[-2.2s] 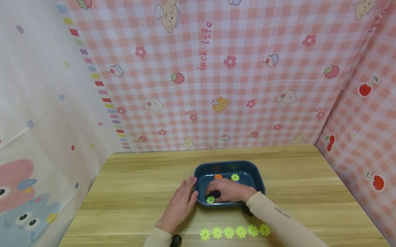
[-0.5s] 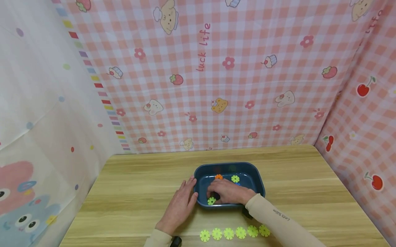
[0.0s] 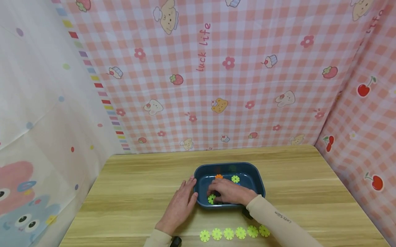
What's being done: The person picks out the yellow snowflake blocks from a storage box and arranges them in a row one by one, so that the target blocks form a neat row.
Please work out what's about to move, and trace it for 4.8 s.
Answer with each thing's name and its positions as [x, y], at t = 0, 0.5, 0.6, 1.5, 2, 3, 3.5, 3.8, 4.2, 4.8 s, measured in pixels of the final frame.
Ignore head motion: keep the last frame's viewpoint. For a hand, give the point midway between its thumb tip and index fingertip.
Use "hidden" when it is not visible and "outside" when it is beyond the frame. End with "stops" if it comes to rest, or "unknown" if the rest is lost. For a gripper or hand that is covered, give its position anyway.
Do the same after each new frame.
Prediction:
yellow snowflake block: [212, 199] [214, 194] [215, 193] [230, 193] [245, 198] [274, 214] [274, 225] [275, 227] [277, 228] [276, 231]
right hand: [208, 196] [210, 189] [211, 188] [227, 189] [242, 192] [269, 206] [268, 214] [268, 216] [269, 217] [268, 209]

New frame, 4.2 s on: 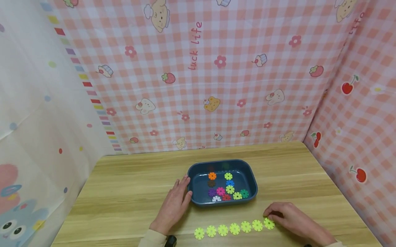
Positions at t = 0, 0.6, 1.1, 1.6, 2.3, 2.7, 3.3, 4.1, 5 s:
yellow snowflake block: [228, 176] [228, 176] [228, 176] [228, 176] [228, 177] [225, 178] [220, 183] [221, 182] [228, 177]
right hand: [261, 212] [260, 205] [245, 187] [231, 176] [223, 175] [220, 178] [217, 180] [218, 181] [224, 176]

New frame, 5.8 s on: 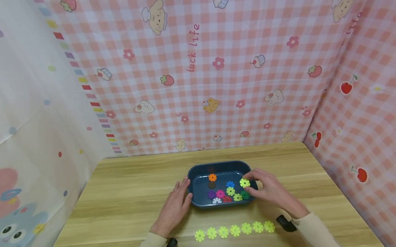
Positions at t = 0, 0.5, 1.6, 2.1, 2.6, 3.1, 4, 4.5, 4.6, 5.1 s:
yellow snowflake block: [245, 183] [255, 188] [274, 210] [280, 219] [283, 223] stops
right hand: [240, 181] [251, 187] [269, 207] [273, 216] [275, 220] [275, 221] [252, 179] [248, 177] stops

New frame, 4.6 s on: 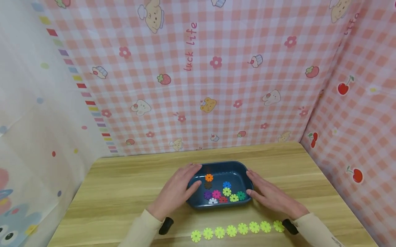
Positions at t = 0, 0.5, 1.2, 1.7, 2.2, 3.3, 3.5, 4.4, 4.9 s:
yellow snowflake block: [227, 192] [227, 192] [227, 192] [227, 193] [227, 193] [229, 186] [230, 183] [220, 187] [211, 196]
left hand: [201, 172] [222, 169] [229, 186] [228, 191] [228, 192] [229, 185] [230, 182] [220, 185] [211, 193]

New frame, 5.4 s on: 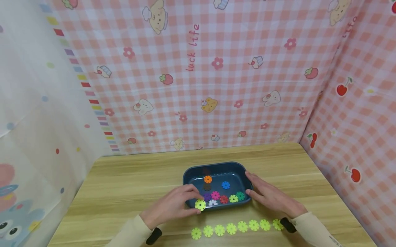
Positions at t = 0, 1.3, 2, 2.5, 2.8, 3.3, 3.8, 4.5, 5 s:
yellow snowflake block: [200, 204] [185, 232] stops
left hand: [202, 203] [188, 228] [186, 231] [187, 230] [188, 229] [191, 219] [204, 207] [223, 189] [230, 189]

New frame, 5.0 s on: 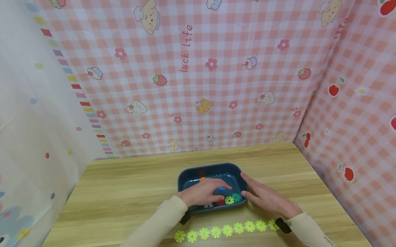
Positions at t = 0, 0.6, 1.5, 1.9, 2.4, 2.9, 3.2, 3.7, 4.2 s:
yellow snowflake block: [230, 200] [230, 200] [230, 200] [229, 200] [230, 200] [230, 192] [228, 187] [220, 181] [206, 183]
left hand: [226, 190] [232, 187] [229, 195] [229, 199] [230, 199] [230, 191] [228, 185] [221, 181] [207, 183]

